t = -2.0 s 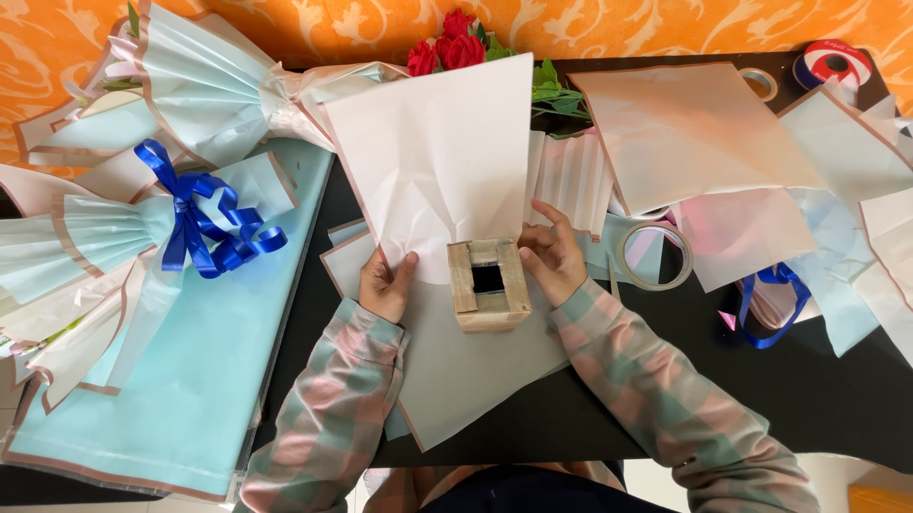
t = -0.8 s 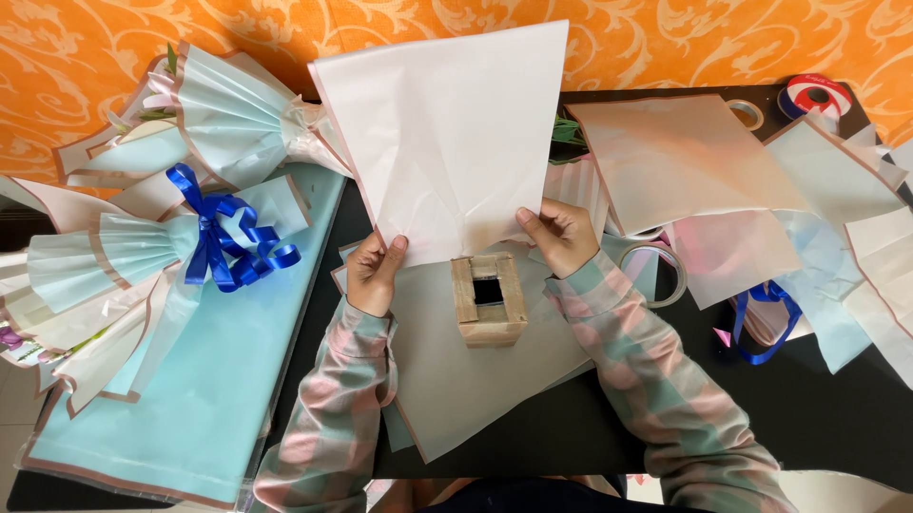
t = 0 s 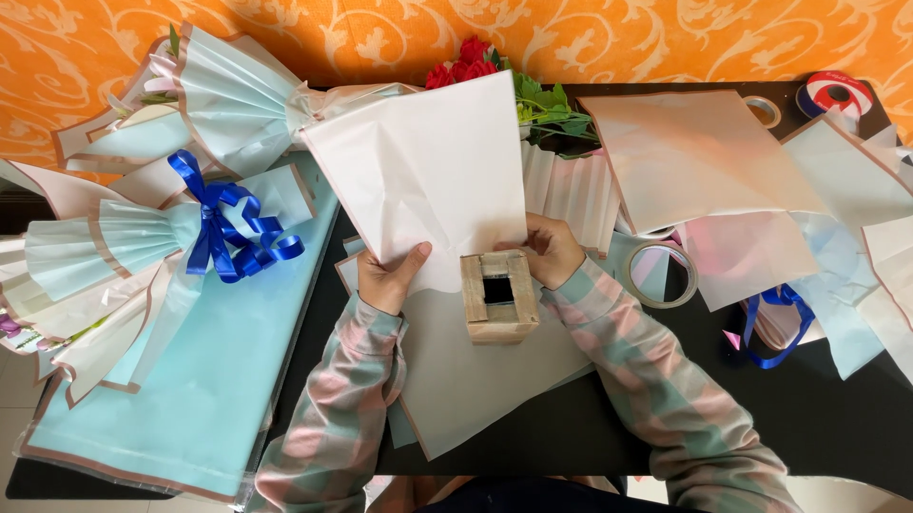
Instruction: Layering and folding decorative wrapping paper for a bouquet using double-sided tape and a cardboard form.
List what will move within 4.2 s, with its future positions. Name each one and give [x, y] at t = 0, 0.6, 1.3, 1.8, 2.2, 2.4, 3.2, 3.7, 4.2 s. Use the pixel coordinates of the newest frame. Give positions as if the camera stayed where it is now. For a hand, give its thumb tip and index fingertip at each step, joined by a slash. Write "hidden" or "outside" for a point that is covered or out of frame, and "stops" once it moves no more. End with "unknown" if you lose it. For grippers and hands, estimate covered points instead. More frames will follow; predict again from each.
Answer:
white wrapping paper sheet with rose-gold edge: [428, 174] [438, 175] [471, 150] [494, 144] [470, 162] [467, 167] [464, 192] [478, 179] [467, 191]
left hand: [430, 246]/[419, 247] [434, 249]/[430, 254] [420, 236]/[416, 242] [426, 246]/[419, 231] [401, 233]/[397, 230] [397, 229]/[394, 225] [383, 225]/[388, 224] [399, 239]/[399, 234] [386, 231]/[381, 232]
right hand: [493, 246]/[490, 229] [503, 233]/[499, 222] [510, 223]/[507, 213] [525, 213]/[530, 205] [553, 185]/[553, 177] [573, 185]/[572, 175] [548, 204]/[542, 188] [558, 193]/[555, 189] [546, 197]/[544, 189]

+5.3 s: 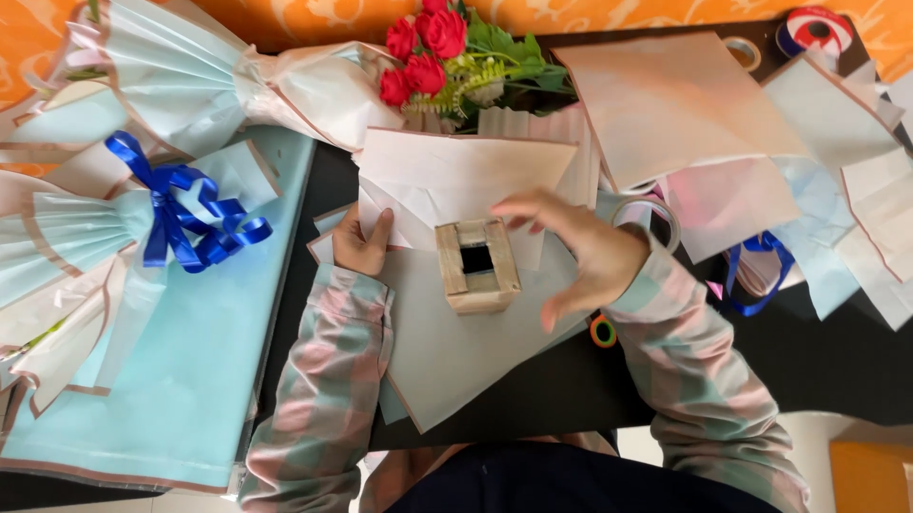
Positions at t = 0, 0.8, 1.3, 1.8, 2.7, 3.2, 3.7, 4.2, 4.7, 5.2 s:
white wrapping paper sheet with rose-gold edge: [459, 188] [477, 216] [494, 233] [484, 271] [501, 311] [523, 339] stops
cardboard box form: [476, 265] [658, 148] [639, 144] [636, 153] stops
orange and green scissors: [602, 326] [602, 326] [602, 326] [602, 326] [624, 325] [616, 286] [531, 294] [522, 273] [520, 263] [522, 263]
left hand: [387, 203]/[384, 211] [413, 224]/[412, 219] [430, 230]/[417, 249] [428, 232]/[423, 249] [498, 302]/[485, 269] [533, 399]/[545, 321] [527, 404]/[538, 333] [531, 399]/[538, 312] [529, 362]/[501, 268] [502, 326]/[467, 251]
right hand: [545, 331]/[495, 206] [676, 196]/[747, 153] [628, 194]/[707, 151] [650, 192]/[694, 175] [605, 261]/[617, 272] [605, 252]/[600, 261] [530, 284]/[530, 292] [521, 262]/[522, 268] [524, 255]/[522, 259] [526, 255]/[524, 258]

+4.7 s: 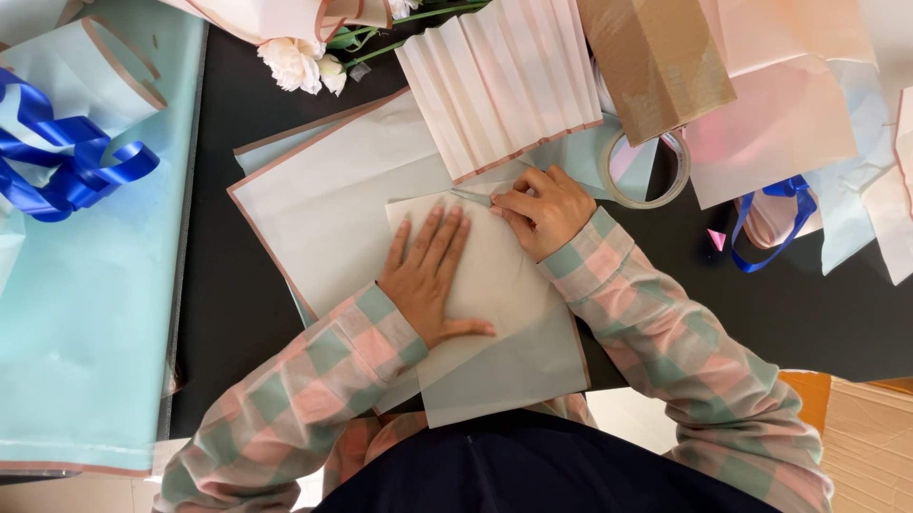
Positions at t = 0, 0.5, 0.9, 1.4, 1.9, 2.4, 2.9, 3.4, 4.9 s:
orange and green scissors: [495, 202] [498, 203] [477, 259] [485, 212] [496, 197] [470, 221] [473, 204] [484, 215] [500, 265]
left hand: [500, 336]/[470, 222] [470, 292]/[427, 197] [472, 294]/[423, 195] [474, 300]/[423, 196] unknown
right hand: [499, 202]/[497, 207] [503, 202]/[500, 206] [480, 260]/[483, 262] [496, 217]/[498, 223] [503, 198]/[505, 203] [481, 224]/[480, 232] [483, 211]/[482, 211] [487, 218]/[485, 214] [483, 252]/[483, 241]

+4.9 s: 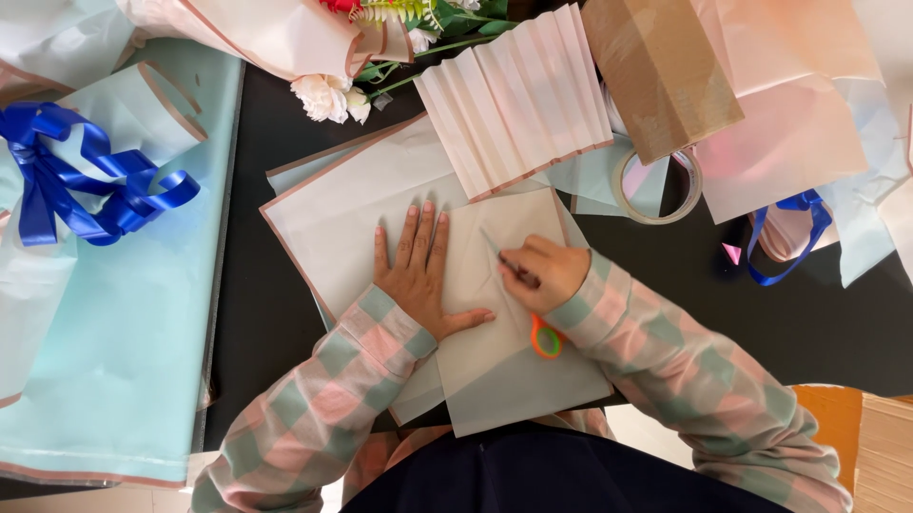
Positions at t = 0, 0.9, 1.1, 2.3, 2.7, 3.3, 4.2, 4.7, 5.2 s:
white wrapping paper sheet with rose-gold edge: [511, 313] [511, 313] [511, 313] [501, 340] [469, 302] [472, 266] [477, 289] [481, 286] [475, 280]
orange and green scissors: [522, 281] [530, 248] [539, 235] [612, 246] stops
left hand: [496, 317]/[445, 216] [496, 317]/[444, 215] [497, 320]/[446, 216] [456, 312]/[426, 268] [394, 260]/[376, 230] [378, 279]/[362, 229] [432, 326]/[424, 263] [441, 332]/[429, 242] [441, 338]/[424, 236]
right hand: [502, 268]/[501, 258] [519, 234]/[514, 223] [530, 223]/[525, 211] [526, 286]/[543, 283] [510, 238]/[511, 233] [484, 340]/[479, 292] [512, 323]/[510, 310] [478, 348]/[470, 295] [446, 354]/[436, 276]

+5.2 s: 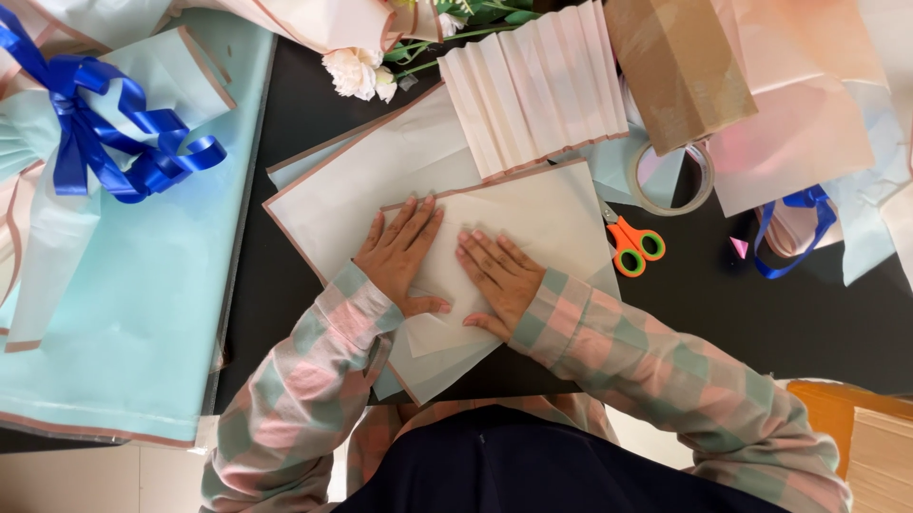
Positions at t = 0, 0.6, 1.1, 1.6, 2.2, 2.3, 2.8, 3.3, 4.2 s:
white wrapping paper sheet with rose-gold edge: [496, 259] [496, 259] [496, 259] [496, 259] [496, 259] [496, 259] [496, 259] [496, 259] [468, 248]
left hand: [454, 314]/[442, 214] [455, 314]/[442, 214] [456, 310]/[441, 213] [455, 310]/[441, 214] [487, 293]/[450, 203] [475, 286]/[423, 192] [469, 285]/[400, 189] [471, 285]/[398, 187] [387, 226]/[363, 183]
right hand: [459, 328]/[454, 251] [508, 266]/[532, 194] [465, 323]/[455, 247] [506, 245]/[527, 178] [505, 244]/[527, 179] [506, 246]/[527, 180] [451, 305]/[439, 248] [509, 236]/[527, 171] [497, 258]/[495, 204]

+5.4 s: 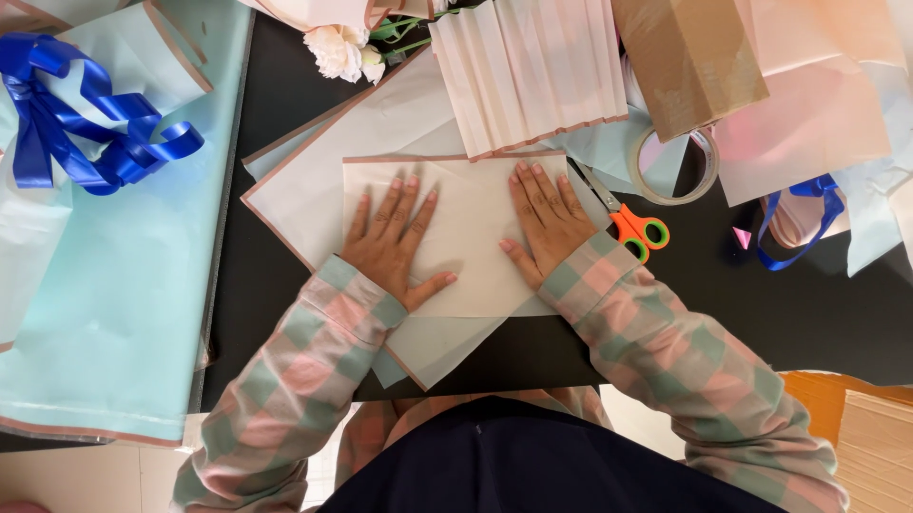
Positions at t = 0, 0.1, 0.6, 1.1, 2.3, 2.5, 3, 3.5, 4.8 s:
left hand: [457, 278]/[435, 193] [438, 269]/[406, 182] [432, 253]/[380, 174] [451, 276]/[419, 203] [426, 254]/[379, 188] [425, 255]/[379, 187] [424, 252]/[377, 188] [420, 249]/[375, 185] [383, 254]/[317, 190]
right hand: [502, 244]/[511, 178] [502, 241]/[512, 176] [500, 242]/[513, 176] [500, 240]/[511, 176] [512, 238]/[531, 170] [515, 234]/[535, 166] [459, 326]/[447, 250] [516, 265]/[530, 193] [515, 271]/[528, 198]

